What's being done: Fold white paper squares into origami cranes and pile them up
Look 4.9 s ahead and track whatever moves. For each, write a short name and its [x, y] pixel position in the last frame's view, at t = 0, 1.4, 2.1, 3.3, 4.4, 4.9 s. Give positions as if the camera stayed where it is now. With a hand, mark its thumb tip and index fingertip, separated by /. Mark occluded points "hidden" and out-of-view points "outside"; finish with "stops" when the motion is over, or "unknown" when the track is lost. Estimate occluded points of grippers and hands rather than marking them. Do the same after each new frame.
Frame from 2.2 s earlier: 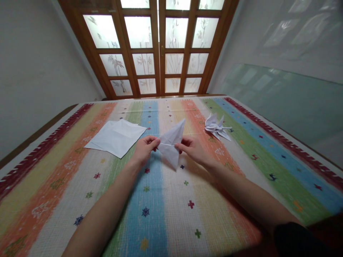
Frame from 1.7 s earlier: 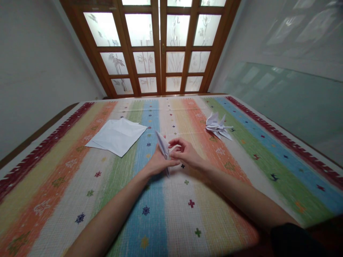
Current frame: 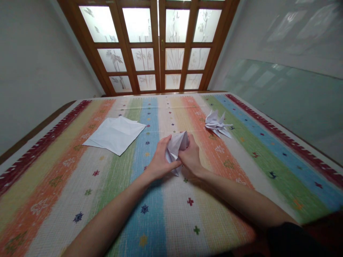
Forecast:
white paper being folded: [176, 146] [171, 157] [173, 158] [171, 151] stops
left hand: [181, 163]/[174, 136] [168, 159]/[169, 149] [171, 165]/[171, 147] [167, 167]/[166, 153] [165, 153]/[164, 158] [166, 148]/[163, 152]
right hand: [174, 147]/[179, 135] [175, 164]/[176, 160] [176, 170]/[184, 162] [181, 155]/[177, 152] [175, 156]/[179, 158] [176, 154]/[179, 156]

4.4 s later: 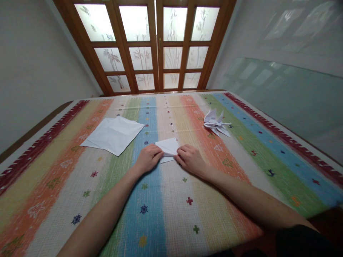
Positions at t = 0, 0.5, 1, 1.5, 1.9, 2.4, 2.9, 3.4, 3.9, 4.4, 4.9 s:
left hand: [164, 152]/[163, 157] [165, 147]/[162, 152] [164, 147]/[161, 150] [164, 148]/[161, 145] [185, 181]/[174, 155] [182, 182]/[176, 157] [167, 174]/[170, 156] [166, 162]/[169, 153] [166, 161]/[169, 152] [167, 161]/[168, 152] [167, 167]/[171, 153]
right hand: [174, 156]/[178, 158] [175, 153]/[178, 155] [175, 153]/[178, 156] [175, 152]/[179, 156] [176, 152]/[180, 155] [187, 146]/[183, 141] [181, 148]/[175, 150] [184, 152]/[176, 154] [176, 149]/[174, 153] [173, 148]/[172, 150] [172, 148]/[174, 148]

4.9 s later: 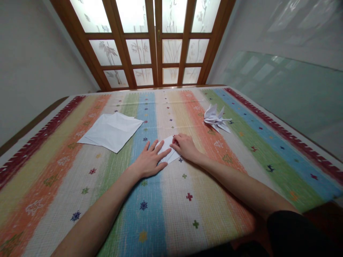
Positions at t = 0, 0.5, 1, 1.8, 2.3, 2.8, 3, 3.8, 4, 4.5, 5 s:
left hand: [166, 164]/[170, 150] [166, 161]/[171, 150] [166, 160]/[166, 147] [161, 153]/[166, 149] [164, 159]/[167, 147] [167, 162]/[167, 147] [167, 162]/[166, 146] [166, 159]/[166, 147] [166, 159]/[166, 146] [168, 161]/[166, 146] [168, 161]/[164, 148]
right hand: [171, 144]/[173, 144] [179, 140]/[179, 141] [169, 160]/[170, 158] [164, 173]/[164, 172] [171, 158]/[169, 151] [172, 152]/[170, 146] [176, 145]/[175, 137] [169, 161]/[170, 147] [169, 164]/[168, 150] [172, 154]/[167, 146] [180, 148]/[175, 137]

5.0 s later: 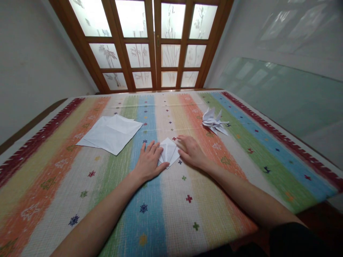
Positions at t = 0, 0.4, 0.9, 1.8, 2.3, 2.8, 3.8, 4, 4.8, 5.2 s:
left hand: [168, 163]/[163, 151] [167, 165]/[164, 142] [165, 163]/[159, 159] [166, 163]/[167, 147] [169, 171]/[168, 141] [169, 163]/[165, 139] [168, 163]/[165, 139] [170, 160]/[165, 139] [165, 157]/[162, 139] [161, 155]/[161, 138]
right hand: [180, 150]/[175, 140] [176, 156]/[167, 144] [180, 149]/[175, 150] [182, 148]/[178, 150] [182, 148]/[178, 150] [174, 156]/[175, 157] [173, 159]/[165, 154] [173, 160]/[166, 152] [173, 161]/[177, 162] [175, 160]/[175, 160]

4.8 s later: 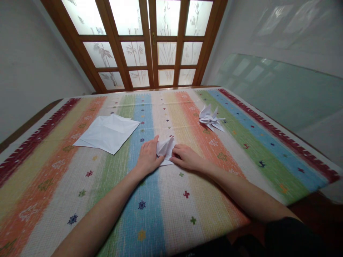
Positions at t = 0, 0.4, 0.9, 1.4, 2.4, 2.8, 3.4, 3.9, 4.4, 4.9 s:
white paper being folded: [166, 150] [166, 151] [165, 151] [166, 158] [165, 143] [170, 146] stops
left hand: [162, 155]/[159, 137] [158, 153]/[158, 137] [157, 152]/[162, 141] [157, 150]/[165, 144] [167, 155]/[163, 158] [166, 154]/[163, 157] [166, 155]/[163, 158] [167, 155]/[169, 153] [167, 156]/[169, 155] [165, 150]/[164, 147]
right hand: [170, 159]/[175, 160] [172, 157]/[173, 158] [173, 157]/[171, 157] [179, 152]/[174, 154] [170, 152]/[168, 152] [180, 146]/[177, 135] [175, 140]/[174, 142] [168, 140]/[157, 136] [172, 140]/[170, 132] [170, 139]/[167, 138]

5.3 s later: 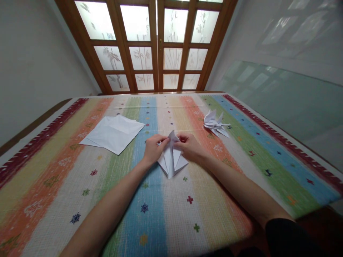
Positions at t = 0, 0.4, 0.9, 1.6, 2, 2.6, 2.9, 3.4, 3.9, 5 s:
white paper being folded: [172, 157] [174, 162] [176, 162] [175, 165] [175, 167] [178, 169] [178, 171] [176, 169] [173, 155] [174, 158]
left hand: [168, 139]/[170, 141] [168, 139]/[169, 142] [169, 139]/[170, 143] [170, 137]/[170, 140] [170, 137]/[169, 139] [169, 136]/[169, 137] [170, 137]/[170, 137] [166, 134]/[166, 137] [157, 135]/[166, 132] [170, 161]/[173, 148]
right hand: [173, 144]/[172, 142] [174, 138]/[172, 139] [174, 135]/[172, 136] [171, 138]/[171, 140] [171, 136]/[170, 137] [171, 136]/[171, 140] [171, 137]/[172, 140] [168, 146]/[169, 147] [176, 140]/[175, 143] [181, 169]/[175, 168]

